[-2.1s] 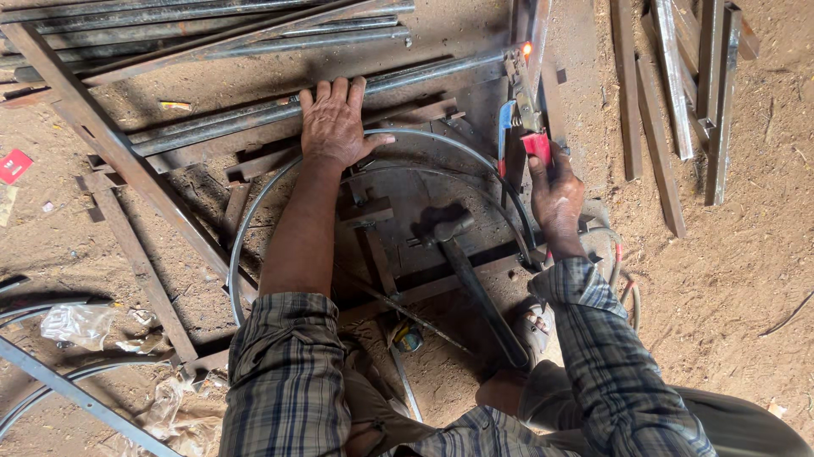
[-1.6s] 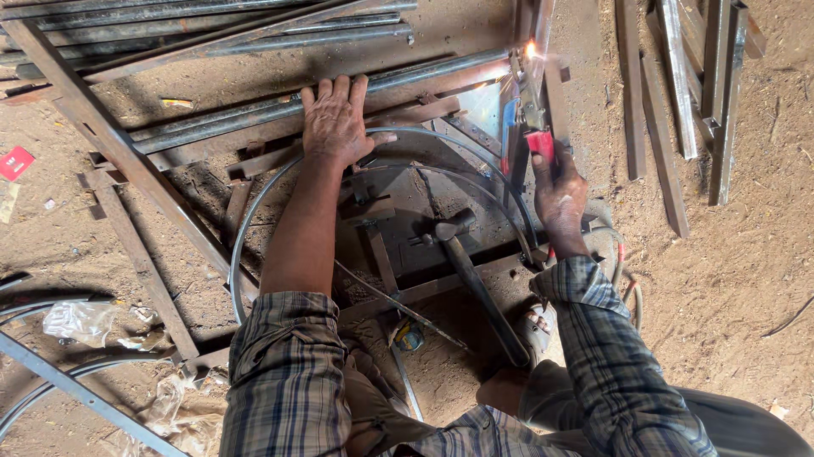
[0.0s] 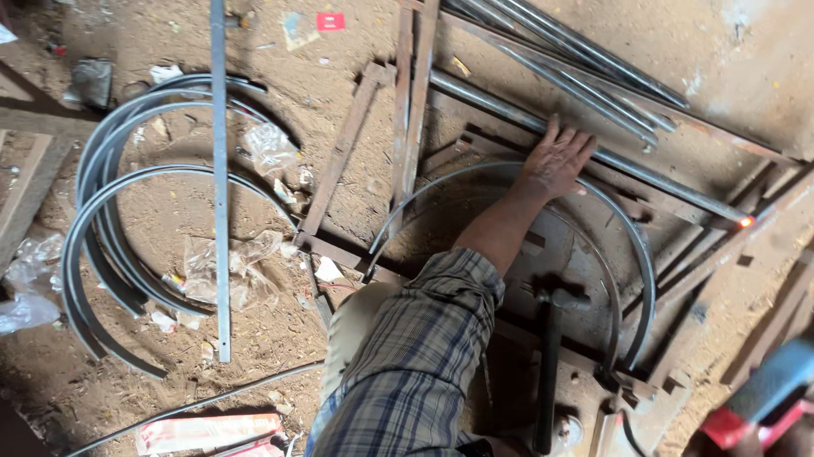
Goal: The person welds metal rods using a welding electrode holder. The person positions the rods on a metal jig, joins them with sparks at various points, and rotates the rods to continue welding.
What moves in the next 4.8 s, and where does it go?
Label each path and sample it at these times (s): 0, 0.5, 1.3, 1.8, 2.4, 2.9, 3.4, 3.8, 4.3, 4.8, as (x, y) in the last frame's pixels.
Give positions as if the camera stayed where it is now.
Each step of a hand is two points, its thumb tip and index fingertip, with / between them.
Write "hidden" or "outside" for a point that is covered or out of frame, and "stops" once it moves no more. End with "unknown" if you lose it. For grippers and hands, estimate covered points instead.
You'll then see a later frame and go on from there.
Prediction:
red and blue welding electrode holder: (769, 409) (543, 92) (487, 100) (485, 99) (483, 94) (486, 93) stops
left hand: (580, 199)/(594, 136) (586, 174)/(587, 121) (585, 185)/(588, 128) (586, 157)/(596, 116) (595, 167)/(596, 111) (594, 166)/(598, 116) (593, 183)/(594, 120) (598, 184)/(598, 113) (589, 151)/(598, 113) (592, 160)/(598, 123)
right hand: (760, 410)/(795, 385) (539, 117)/(551, 108) (487, 119)/(489, 122) (486, 116)/(489, 120) (486, 116)/(490, 121) (488, 116)/(493, 113) (495, 115)/(494, 122) (488, 114)/(488, 123) (495, 115)/(495, 126) (495, 116)/(494, 125)

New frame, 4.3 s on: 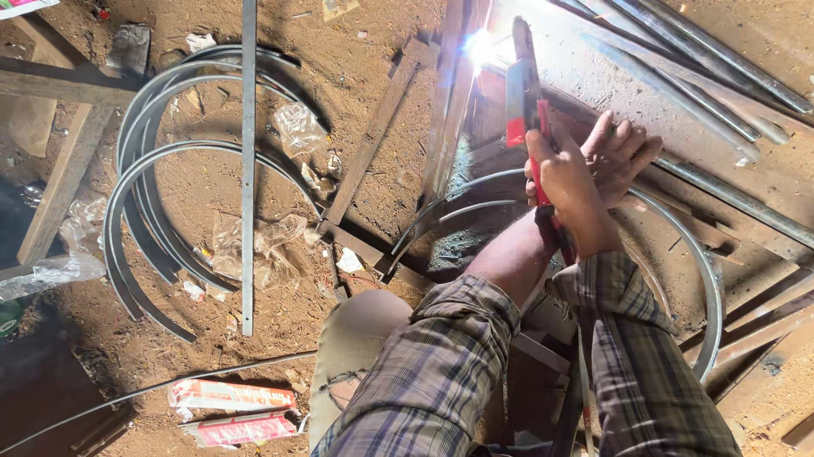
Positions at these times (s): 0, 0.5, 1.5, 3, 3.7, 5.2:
left hand: (639, 170)/(657, 129) (640, 181)/(656, 140) (636, 181)/(652, 145) (642, 192)/(659, 142) (580, 129)/(616, 115) (636, 211)/(655, 136)

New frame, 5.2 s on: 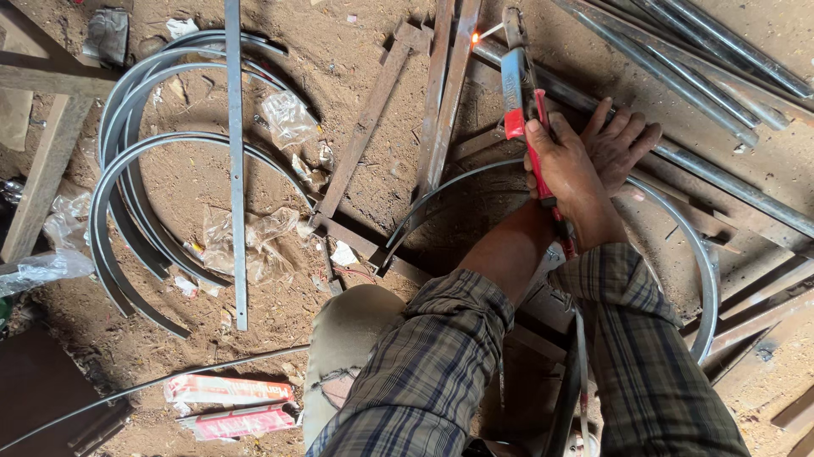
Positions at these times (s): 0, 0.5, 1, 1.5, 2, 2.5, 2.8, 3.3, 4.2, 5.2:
left hand: (636, 202)/(657, 126) (636, 190)/(652, 120) (637, 198)/(655, 125) (633, 195)/(656, 126) (629, 147)/(653, 109) (635, 173)/(660, 129) (578, 123)/(599, 106) (643, 157)/(659, 130) (580, 153)/(619, 114) (600, 158)/(633, 113)
right hand: (531, 119)/(528, 121) (530, 108)/(529, 103) (532, 118)/(531, 120) (532, 123)/(536, 113) (542, 125)/(535, 124) (530, 126)/(529, 134) (526, 128)/(533, 105) (534, 123)/(531, 119) stops

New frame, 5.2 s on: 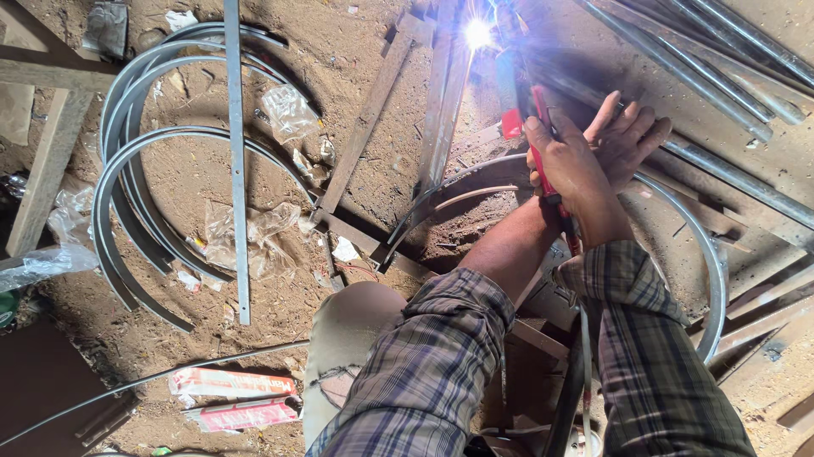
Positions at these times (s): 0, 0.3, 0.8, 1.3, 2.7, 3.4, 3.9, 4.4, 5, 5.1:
left hand: (611, 148)/(647, 100) (589, 135)/(621, 99) (580, 120)/(630, 87) (576, 114)/(624, 87) (614, 146)/(643, 96) (647, 172)/(697, 113) (641, 142)/(664, 94) (653, 195)/(674, 118) (589, 122)/(622, 93) (590, 123)/(622, 92)
right hand: (529, 118)/(533, 108) (530, 117)/(530, 118) (535, 119)/(534, 112) (527, 116)/(531, 111) (527, 118)/(528, 125) (535, 107)/(534, 96) (531, 113)/(531, 121) stops

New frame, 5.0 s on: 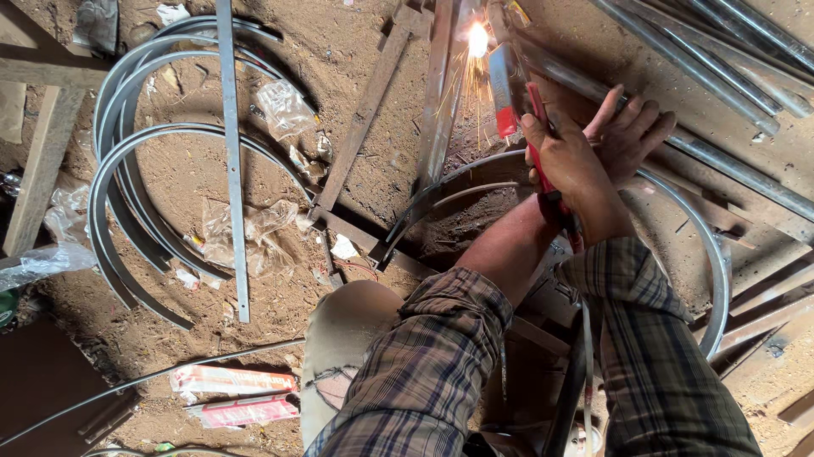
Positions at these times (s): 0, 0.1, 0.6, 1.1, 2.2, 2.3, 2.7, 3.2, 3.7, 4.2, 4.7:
red and blue welding electrode holder: (520, 90) (522, 88) (698, 171) outside outside outside outside hidden hidden hidden outside
left hand: (589, 118)/(623, 87) (591, 118)/(623, 85) (622, 102)/(671, 90) (680, 162)/(697, 76) (764, 200)/(724, 169) (769, 269)/(735, 224) outside outside (406, 312)/(390, 306) (423, 352)/(420, 344) (455, 313)/(442, 301)
right hand: (524, 114)/(526, 118) (526, 112)/(527, 119) (683, 211)/(684, 182) outside outside outside (813, 449)/(793, 434) (714, 306)/(723, 294) (707, 281)/(714, 263) (786, 318)/(804, 294) outside

